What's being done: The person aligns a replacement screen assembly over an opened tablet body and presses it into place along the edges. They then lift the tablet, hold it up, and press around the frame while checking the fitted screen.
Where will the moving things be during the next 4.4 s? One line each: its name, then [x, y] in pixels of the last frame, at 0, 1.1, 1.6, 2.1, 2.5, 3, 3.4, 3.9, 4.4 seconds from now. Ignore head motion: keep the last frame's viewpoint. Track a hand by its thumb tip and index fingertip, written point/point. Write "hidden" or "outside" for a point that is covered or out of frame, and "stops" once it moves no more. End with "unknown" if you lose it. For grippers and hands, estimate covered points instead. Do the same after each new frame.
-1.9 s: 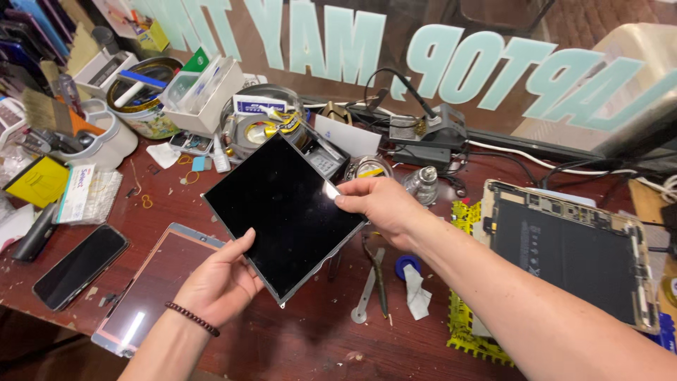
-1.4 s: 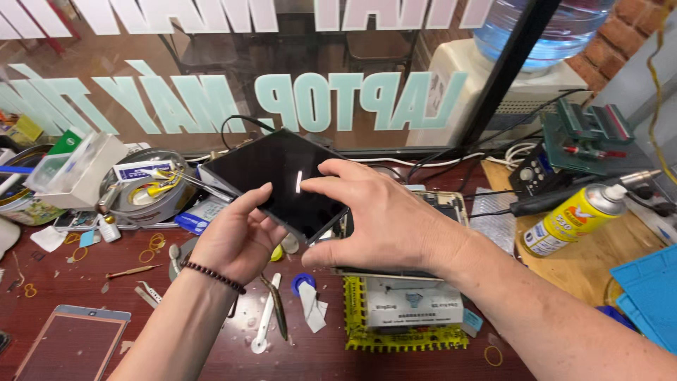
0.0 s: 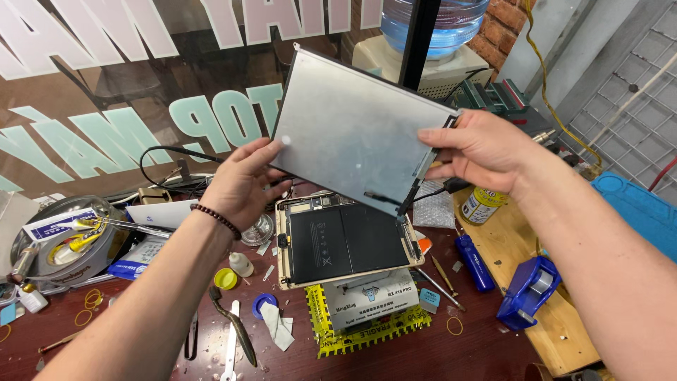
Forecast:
tablet screen panel with silver back: [360, 132] [340, 145] [344, 154] [345, 127] [368, 133] [369, 120] [360, 132] [451, 118] [459, 136]
left hand: [273, 145]/[275, 139] [297, 150]/[300, 147] [301, 159]/[305, 157] [298, 133]/[300, 132] [314, 131]/[315, 130] [317, 115]/[319, 113] [335, 153]/[334, 95] [278, 198]/[289, 211] [275, 196]/[298, 209]
right hand: [427, 133]/[414, 133] [391, 187]/[381, 169] [382, 197]/[376, 186] [432, 162]/[431, 156] [437, 147]/[429, 143] [452, 70]/[434, 73] [393, 144]/[394, 135] [458, 138]/[453, 133] [475, 148]/[468, 137]

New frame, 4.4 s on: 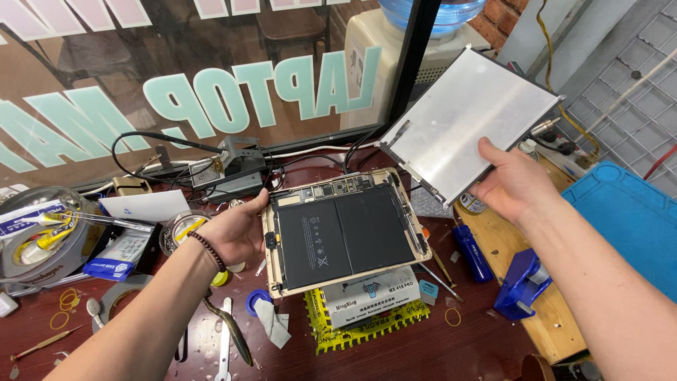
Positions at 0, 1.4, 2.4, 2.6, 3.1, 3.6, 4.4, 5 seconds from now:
tablet screen panel with silver back: [465, 124] [362, 102] [356, 115] [358, 116] [359, 113] [356, 111] [376, 139] [374, 146]
left hand: [266, 188]/[292, 201] [281, 271]/[292, 282] [318, 125]/[325, 130] [317, 126]/[325, 129] [314, 125]/[323, 130] [311, 123]/[321, 127] [328, 151]/[336, 148] [328, 160]/[336, 156]
right hand: [483, 137]/[473, 125] [390, 126]/[381, 124] [398, 135]/[396, 122] [416, 139]/[420, 145] [337, 181]/[330, 146] [328, 186]/[317, 162] [343, 196]/[322, 183] [346, 200]/[323, 188]

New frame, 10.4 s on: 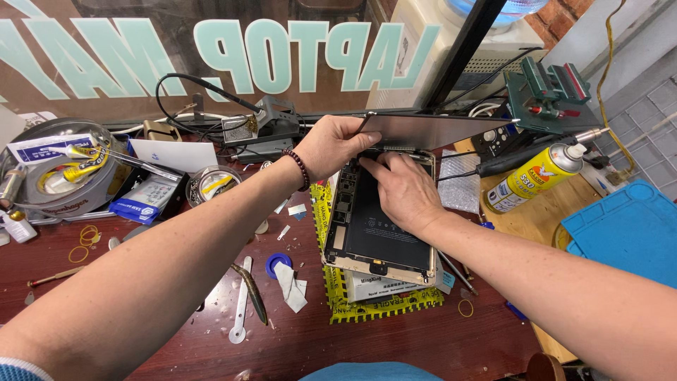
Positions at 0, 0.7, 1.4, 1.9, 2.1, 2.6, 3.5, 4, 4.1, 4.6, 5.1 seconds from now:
tablet screen panel with silver back: [427, 131] [428, 132] [428, 132] [431, 142] [430, 142] [426, 143] [427, 153] [427, 142] stops
left hand: [376, 139]/[381, 141] [377, 139]/[383, 142] [374, 140]/[379, 142] [372, 147]/[379, 138] [371, 148]/[380, 134] [368, 147]/[377, 135] [366, 156]/[375, 139] [367, 146]/[376, 138] stops

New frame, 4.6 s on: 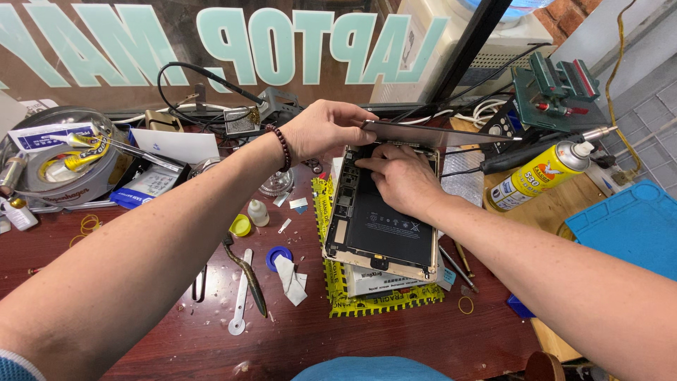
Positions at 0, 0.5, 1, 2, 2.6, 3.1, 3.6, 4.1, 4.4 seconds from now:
tablet screen panel with silver back: [432, 135] [432, 136] [429, 147] [428, 159] [422, 165] [415, 164] [409, 169] [407, 164] [409, 171]
left hand: [369, 138]/[378, 125] [369, 139]/[377, 127] [366, 148]/[377, 127] [370, 155]/[385, 165] [387, 166]/[390, 157] [372, 157]/[381, 153] [368, 154]/[376, 153] [357, 147]/[373, 151] [332, 142]/[346, 157]
right hand: [375, 178]/[360, 165] [374, 177]/[361, 160] [382, 177]/[361, 163] [373, 181]/[364, 166] [364, 181]/[363, 172] [370, 175]/[368, 169] [375, 181]/[372, 179] [364, 176]/[361, 167] [365, 181]/[363, 168]

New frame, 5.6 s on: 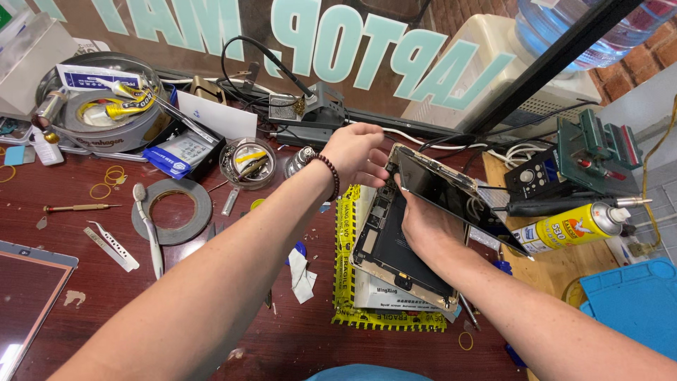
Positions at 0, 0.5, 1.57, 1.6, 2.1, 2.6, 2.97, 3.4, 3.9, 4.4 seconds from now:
tablet screen panel with silver back: [455, 198] [456, 201] [466, 190] [465, 190] [470, 182] [474, 169] [472, 168] [470, 170] [466, 183] [463, 184]
left hand: [380, 137]/[381, 134] [412, 158]/[415, 152] [402, 153]/[401, 157] [401, 153]/[400, 157] [403, 147]/[406, 153] [405, 141]/[409, 147] [406, 141]/[412, 146] [404, 142]/[409, 147] [405, 149]/[406, 156] [404, 148]/[405, 155]

